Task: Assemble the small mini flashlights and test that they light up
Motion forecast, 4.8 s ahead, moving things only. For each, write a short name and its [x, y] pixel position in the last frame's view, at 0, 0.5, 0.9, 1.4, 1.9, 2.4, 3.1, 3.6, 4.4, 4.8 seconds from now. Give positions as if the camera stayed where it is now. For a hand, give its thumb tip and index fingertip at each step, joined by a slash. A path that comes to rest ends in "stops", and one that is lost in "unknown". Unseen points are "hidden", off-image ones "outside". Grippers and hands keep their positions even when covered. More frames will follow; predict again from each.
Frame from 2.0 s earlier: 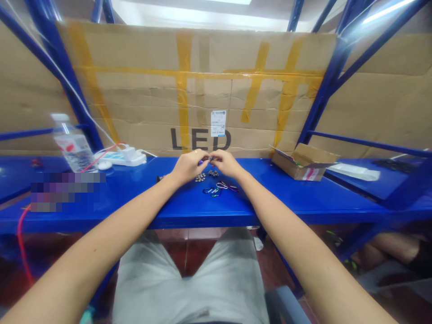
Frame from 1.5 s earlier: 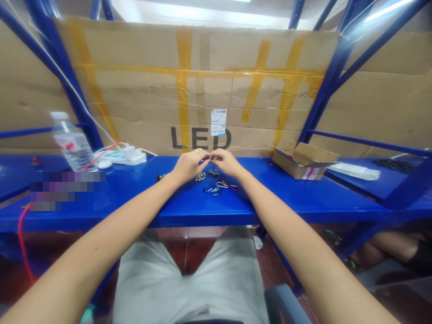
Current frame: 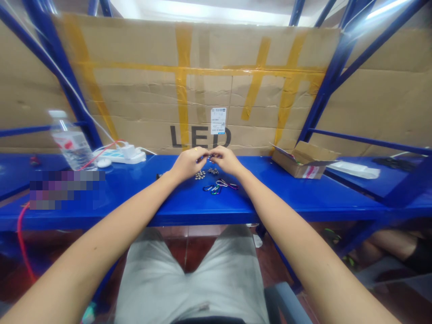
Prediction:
left hand: [206, 157]/[210, 157] [198, 154]/[203, 152] [190, 159]/[193, 161] [201, 159]/[206, 153] [190, 171]/[189, 172] [189, 175]/[192, 175] [208, 162]/[213, 158] [209, 162]/[213, 159] [191, 172]/[193, 172] [194, 174]/[193, 173]
right hand: [212, 159]/[205, 157] [211, 159]/[207, 157] [212, 161]/[207, 159] [211, 162]/[207, 160] [208, 163]/[209, 161] [211, 170]/[206, 167] [212, 165]/[207, 162] stops

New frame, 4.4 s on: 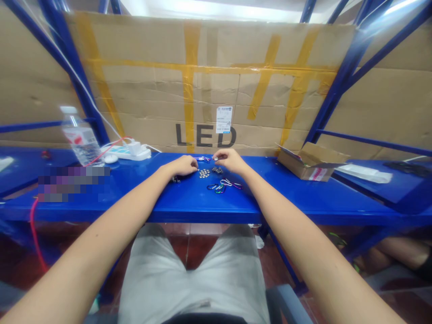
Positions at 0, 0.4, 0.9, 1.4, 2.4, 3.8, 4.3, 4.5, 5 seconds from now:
left hand: [195, 170]/[197, 171] [198, 172]/[197, 171] [195, 174]/[194, 172] [202, 161]/[203, 160] [211, 157]/[211, 156] [212, 161]/[213, 159] [211, 155]/[212, 163] [211, 157]/[211, 162] [214, 158]/[214, 163]

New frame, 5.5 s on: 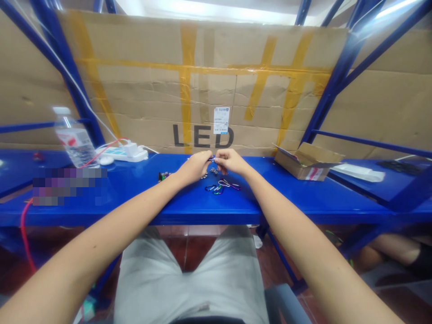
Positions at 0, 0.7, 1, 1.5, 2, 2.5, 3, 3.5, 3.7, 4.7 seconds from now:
purple mini flashlight: [212, 158] [214, 158] [212, 158] [211, 162] [212, 161] [214, 158] [210, 159] [210, 159] [210, 159] [209, 178]
left hand: [211, 161]/[211, 164] [212, 162]/[214, 164] [212, 158]/[213, 158] [211, 163]/[210, 165] [211, 161]/[211, 163] [210, 160]/[213, 165] [208, 159]/[211, 159] [207, 158]/[210, 159] [207, 158]/[210, 159] [216, 183]/[222, 185]
right hand: [210, 160]/[218, 162] [217, 164]/[220, 164] [214, 160]/[219, 162] [215, 164]/[219, 167] [213, 164]/[219, 166] [217, 164]/[218, 164] [221, 176]/[228, 174] [226, 181]/[223, 179] [226, 179]/[227, 176] [232, 180]/[230, 179]

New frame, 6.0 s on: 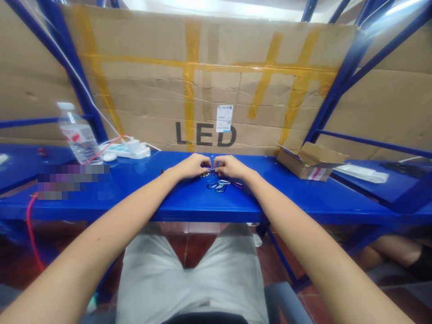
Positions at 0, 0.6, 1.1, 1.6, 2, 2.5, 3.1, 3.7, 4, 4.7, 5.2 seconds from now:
purple mini flashlight: [209, 168] [210, 169] [211, 168] [211, 169] [210, 163] [210, 156] [213, 159] [210, 162] [210, 163] [207, 163] [206, 162]
small carabiner clip: [216, 169] [216, 170] [216, 169] [216, 170] [221, 162] [223, 155] [222, 167] [221, 170] [221, 171] hidden hidden
left hand: [209, 171]/[210, 170] [211, 171]/[213, 172] [210, 171]/[212, 172] [209, 172]/[211, 172] [210, 165]/[212, 162] [210, 158]/[209, 155] [216, 158]/[216, 156] [192, 131]/[214, 142] [194, 131]/[215, 146] [196, 135]/[214, 148] [197, 134]/[215, 150]
right hand: [216, 171]/[215, 169] [221, 171]/[215, 173] [221, 173]/[216, 176] [220, 172]/[218, 176] [217, 162]/[220, 162] [222, 154]/[221, 155] [212, 161]/[215, 165] [212, 163]/[214, 167] [210, 165]/[213, 168] [207, 164]/[210, 169] [206, 162]/[209, 168]

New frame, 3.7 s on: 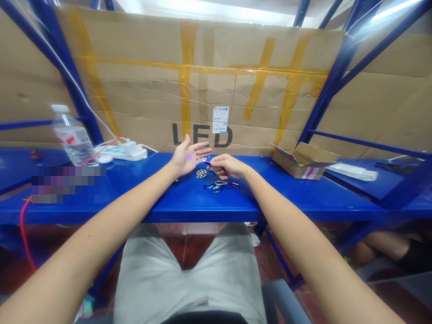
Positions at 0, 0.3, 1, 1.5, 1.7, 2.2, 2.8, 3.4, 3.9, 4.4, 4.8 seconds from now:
left hand: [188, 132]/[211, 143] [191, 132]/[212, 146] [192, 136]/[210, 149] [193, 135]/[212, 150] [193, 135]/[212, 150] [193, 135]/[212, 148] [191, 135]/[211, 148] [191, 135]/[212, 149] [191, 136]/[212, 149] [194, 135]/[213, 151] [213, 156]/[211, 159]

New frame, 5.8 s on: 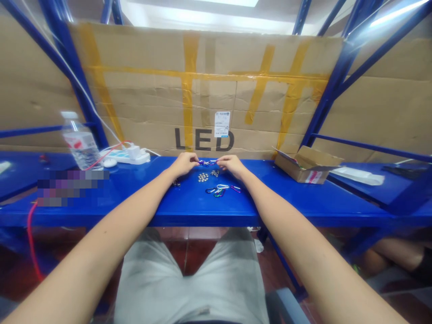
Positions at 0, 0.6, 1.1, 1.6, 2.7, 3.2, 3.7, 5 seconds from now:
purple mini flashlight body: hidden hidden hidden hidden [209, 160] [217, 158] [217, 158] [213, 169]
small carabiner clip: [215, 161] [206, 164] stops
left hand: [201, 164]/[199, 164] [194, 167]/[194, 166] [188, 163]/[191, 163] [191, 174]/[188, 170] [209, 158]/[204, 156] [197, 171]/[209, 174] [196, 175]/[207, 175] [187, 175]/[190, 175]
right hand: [217, 163]/[216, 162] [219, 166]/[218, 166] [220, 167]/[218, 168] [220, 167]/[219, 169] [212, 163]/[210, 163] [217, 163]/[216, 164] [217, 163]/[217, 165] [212, 177]/[212, 174]

